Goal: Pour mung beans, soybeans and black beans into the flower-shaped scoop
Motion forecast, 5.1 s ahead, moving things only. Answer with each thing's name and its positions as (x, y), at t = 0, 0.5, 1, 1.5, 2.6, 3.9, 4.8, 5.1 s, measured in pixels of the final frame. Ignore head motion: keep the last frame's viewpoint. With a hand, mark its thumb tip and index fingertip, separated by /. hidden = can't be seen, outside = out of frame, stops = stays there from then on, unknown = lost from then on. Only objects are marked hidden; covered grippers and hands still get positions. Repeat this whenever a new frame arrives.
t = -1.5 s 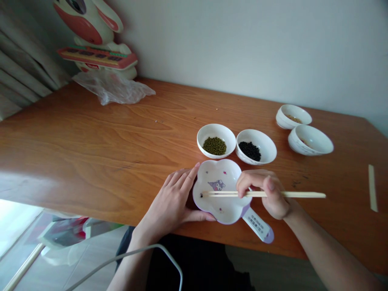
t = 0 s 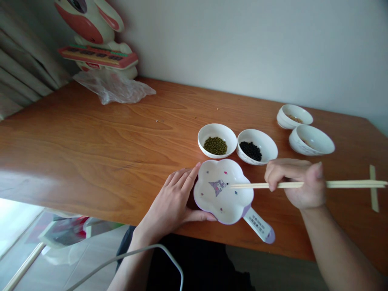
pair of wooden chopsticks: (308, 185) (314, 181) (316, 181) (314, 186) (307, 181) (295, 176) (292, 178) (281, 181)
single black bean: (227, 184) (235, 192) (238, 193) (236, 186) (228, 175) (225, 172) (218, 172) (220, 173)
right hand: (319, 166)/(275, 195) (332, 159)/(285, 195) (340, 158)/(290, 195) (328, 168)/(280, 194) (312, 163)/(268, 187) (300, 156)/(262, 179) (299, 159)/(259, 182) (283, 162)/(252, 183)

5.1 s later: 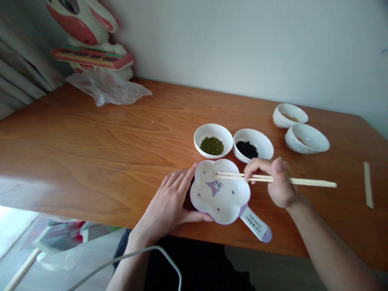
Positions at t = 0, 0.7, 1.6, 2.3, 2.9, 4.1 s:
pair of wooden chopsticks: (276, 179) (273, 178) (281, 182) (310, 177) (296, 181) (273, 188)
single black bean: (216, 173) hidden (217, 189) (234, 188) hidden (200, 191)
right hand: (278, 161)/(248, 182) (272, 159)/(248, 183) (290, 161)/(258, 192) (318, 153)/(281, 193) (294, 164)/(263, 188) (267, 171)/(244, 195)

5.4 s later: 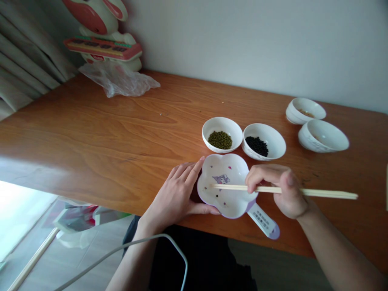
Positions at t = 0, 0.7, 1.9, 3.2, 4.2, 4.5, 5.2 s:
pair of wooden chopsticks: (284, 191) (299, 185) (310, 184) (304, 179) (314, 183) (291, 192) (321, 185)
single black bean: (217, 196) hidden hidden hidden (229, 185) (207, 192) (226, 198)
right hand: (287, 175)/(252, 196) (305, 165)/(273, 202) (316, 165)/(271, 190) (310, 157)/(269, 189) (316, 162)/(276, 193) (291, 176)/(258, 197) (311, 160)/(282, 195)

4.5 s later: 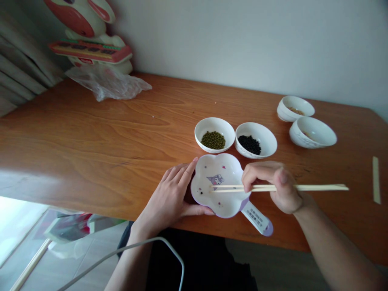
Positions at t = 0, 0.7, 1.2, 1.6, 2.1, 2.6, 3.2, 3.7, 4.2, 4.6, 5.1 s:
pair of wooden chopsticks: (280, 188) (308, 180) (296, 187) (288, 186) (269, 191) (273, 190) (278, 193) (296, 174) (295, 171) (308, 174) (290, 185)
single black bean: (201, 192) (220, 198) (220, 198) (207, 196) (199, 185) (203, 193) (206, 189) (216, 176) (226, 164) (228, 177) (216, 206)
right hand: (279, 173)/(250, 195) (297, 156)/(273, 191) (289, 169)/(269, 205) (287, 171)/(256, 197) (269, 179)/(239, 195) (269, 177)/(243, 196) (275, 183)/(249, 203) (296, 155)/(261, 182) (298, 153)/(261, 174) (309, 153)/(271, 180) (295, 168)/(264, 199)

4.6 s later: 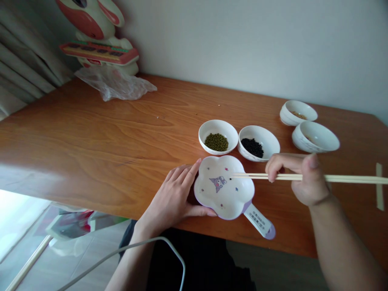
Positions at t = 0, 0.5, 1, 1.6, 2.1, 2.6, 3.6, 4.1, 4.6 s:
pair of wooden chopsticks: (312, 178) (293, 189) (309, 184) (310, 183) (315, 185) (310, 180) (311, 181) (308, 181) (304, 182)
single black bean: (230, 179) (218, 207) (223, 197) (228, 186) (233, 196) (232, 194) (229, 189) stops
right hand: (312, 157)/(274, 183) (298, 171)/(267, 202) (307, 165)/(277, 197) (330, 163)/(282, 195) (338, 163)/(285, 197) (299, 166)/(275, 188) (326, 161)/(275, 195) (326, 162)/(276, 194) (316, 165)/(273, 194)

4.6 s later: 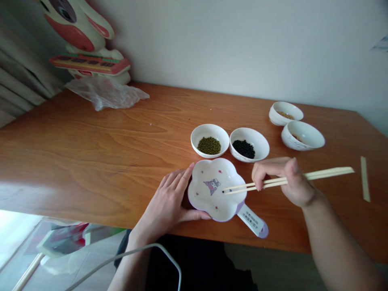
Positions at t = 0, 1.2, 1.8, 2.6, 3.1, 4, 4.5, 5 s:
pair of wooden chopsticks: (288, 180) (318, 173) (334, 169) (307, 216) (283, 197) (249, 148) (255, 137) (271, 144)
white bowl of mung beans: (210, 141) (210, 141) (210, 141) (210, 141) (210, 141) (211, 133) (248, 114) (257, 111)
white bowl of black beans: (249, 145) (249, 145) (249, 145) (249, 145) (249, 145) (250, 138) (261, 140) (266, 137)
single black bean: (222, 192) (228, 169) hidden hidden hidden hidden hidden hidden
right hand: (296, 163)/(263, 193) (356, 148)/(285, 178) (374, 151)/(294, 155) (311, 210)/(290, 212) (262, 182)/(261, 190) (224, 149)/(227, 144) (233, 129)/(240, 124) unknown

